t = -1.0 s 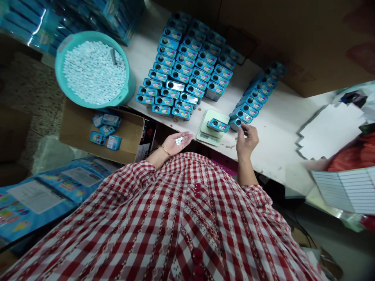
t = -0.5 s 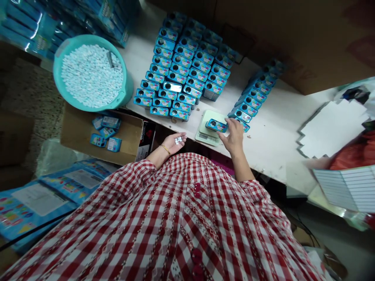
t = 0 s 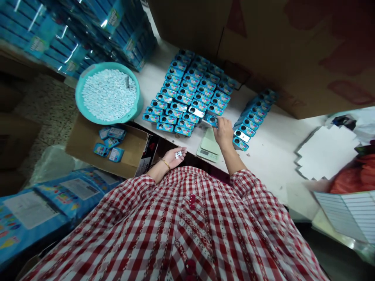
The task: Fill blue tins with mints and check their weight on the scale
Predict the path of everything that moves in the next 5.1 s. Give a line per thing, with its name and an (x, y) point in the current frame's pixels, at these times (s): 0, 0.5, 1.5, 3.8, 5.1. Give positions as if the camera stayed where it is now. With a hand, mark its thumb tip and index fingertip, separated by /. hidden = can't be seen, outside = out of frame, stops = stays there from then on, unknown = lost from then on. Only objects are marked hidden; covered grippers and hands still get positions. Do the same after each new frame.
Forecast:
blue mint tin: (240, 144) (239, 143) (232, 153) (224, 151) (228, 152)
handful of white mints: (179, 155) (184, 155) (195, 155) hidden (189, 151)
left hand: (183, 149)/(186, 149) (206, 138)/(206, 136) (200, 148)/(203, 152) (218, 142)/(222, 143) (191, 145)/(197, 145)
right hand: (215, 128)/(216, 118) (235, 148)/(235, 143) (242, 158)/(242, 153) (217, 157)/(212, 148) (249, 167)/(256, 159)

